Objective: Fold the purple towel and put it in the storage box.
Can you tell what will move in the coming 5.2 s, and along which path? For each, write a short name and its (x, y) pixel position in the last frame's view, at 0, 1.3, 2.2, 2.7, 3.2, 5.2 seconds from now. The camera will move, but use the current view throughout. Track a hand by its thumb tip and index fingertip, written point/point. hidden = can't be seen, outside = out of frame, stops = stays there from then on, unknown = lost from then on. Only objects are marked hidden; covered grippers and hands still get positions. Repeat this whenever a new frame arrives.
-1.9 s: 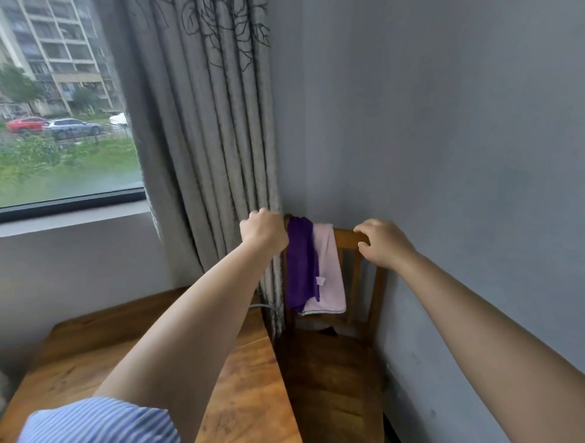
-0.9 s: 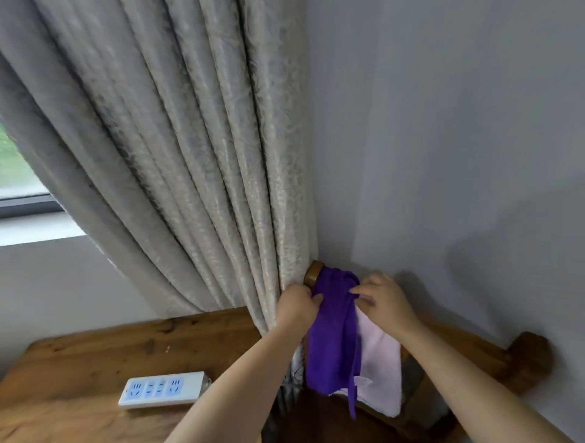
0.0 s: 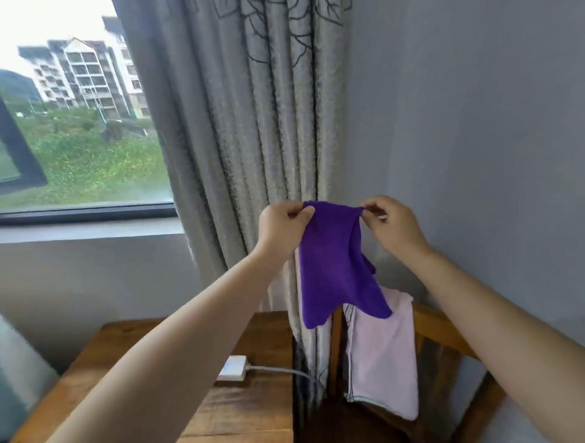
purple towel: (335, 263) outside outside outside outside outside
left hand: (309, 207)/(313, 216) outside outside outside outside outside
right hand: (362, 212)/(356, 208) (42, 394)/(39, 395) outside outside outside outside

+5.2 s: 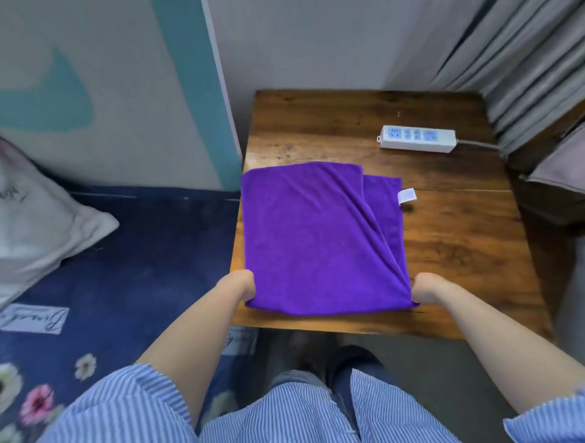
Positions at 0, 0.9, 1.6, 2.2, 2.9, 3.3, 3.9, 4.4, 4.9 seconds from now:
purple towel: (322, 239) (322, 232) (324, 223) (334, 234) (332, 232) (333, 231) (335, 183) (378, 32) (385, 138)
left hand: (246, 287)/(244, 294) (254, 180)/(252, 181) (262, 173)/(264, 177) (287, 172)/(287, 180) (278, 173)/(276, 176) (271, 169)/(273, 172) (249, 98)/(255, 101) outside outside
right hand: (413, 289)/(414, 297) (362, 167)/(362, 168) (354, 169)/(357, 160) (416, 195)/(414, 190) (394, 180)/(391, 183) (397, 176)/(396, 179) (442, 121)/(438, 121) (559, 1)/outside outside/(570, 27)

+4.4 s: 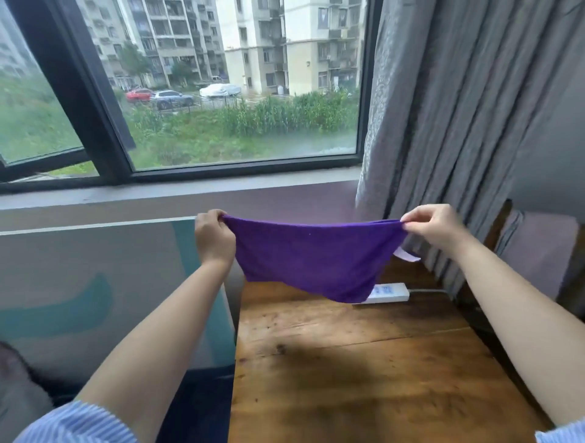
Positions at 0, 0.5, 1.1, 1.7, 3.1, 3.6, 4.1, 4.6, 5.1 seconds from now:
purple towel: (315, 258) (337, 316) (325, 284) (302, 257) (316, 376) (317, 379) (317, 377) (316, 370) (315, 371)
left hand: (216, 222)/(221, 215) (233, 234)/(238, 225) (232, 247)/(235, 241) (219, 233)/(223, 228) (247, 350)/(248, 354) (249, 344)/(251, 349) (250, 343)/(251, 350) (253, 359)/(240, 363) (245, 394)/(239, 397)
right hand: (403, 235)/(397, 233) (423, 246)/(415, 245) (415, 238)/(404, 232) (377, 214)/(370, 213) (375, 339)/(371, 341) (368, 332)/(366, 336) (365, 329)/(366, 331) (365, 338)/(370, 329) (350, 403)/(349, 379)

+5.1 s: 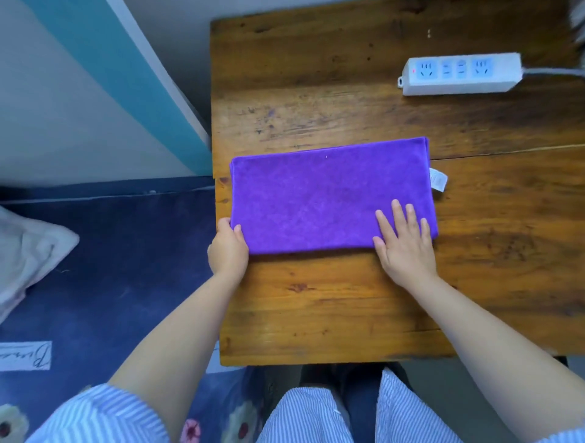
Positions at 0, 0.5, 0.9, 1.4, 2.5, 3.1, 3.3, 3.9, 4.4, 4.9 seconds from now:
purple towel: (332, 196) (332, 196) (332, 196) (330, 198) (283, 199) (277, 202) stops
left hand: (234, 223)/(228, 223) (235, 231)/(223, 213) (348, 225)/(328, 195) (347, 224)/(326, 194) (221, 247)/(223, 237) (204, 251)/(214, 242) (216, 248)/(226, 240) (257, 219)/(245, 194) (264, 231)/(247, 197) (267, 273)/(263, 246)
right hand: (375, 237)/(379, 208) (411, 244)/(430, 218) (422, 222)/(443, 211) (412, 204)/(421, 202) (258, 207)/(261, 211) (243, 211)/(248, 215) (237, 210)/(243, 215) (293, 209)/(295, 182) (300, 176)/(307, 147) (322, 253)/(311, 249)

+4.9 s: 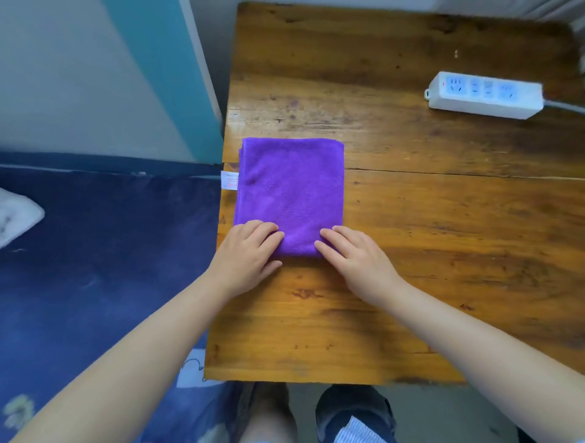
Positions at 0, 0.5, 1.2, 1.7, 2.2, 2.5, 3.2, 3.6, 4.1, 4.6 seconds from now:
purple towel: (291, 195) (298, 202) outside hidden hidden hidden outside outside outside outside
left hand: (271, 273)/(271, 243) (261, 294)/(270, 263) outside unknown
right hand: (339, 256)/(325, 251) (348, 231)/(332, 221) outside unknown

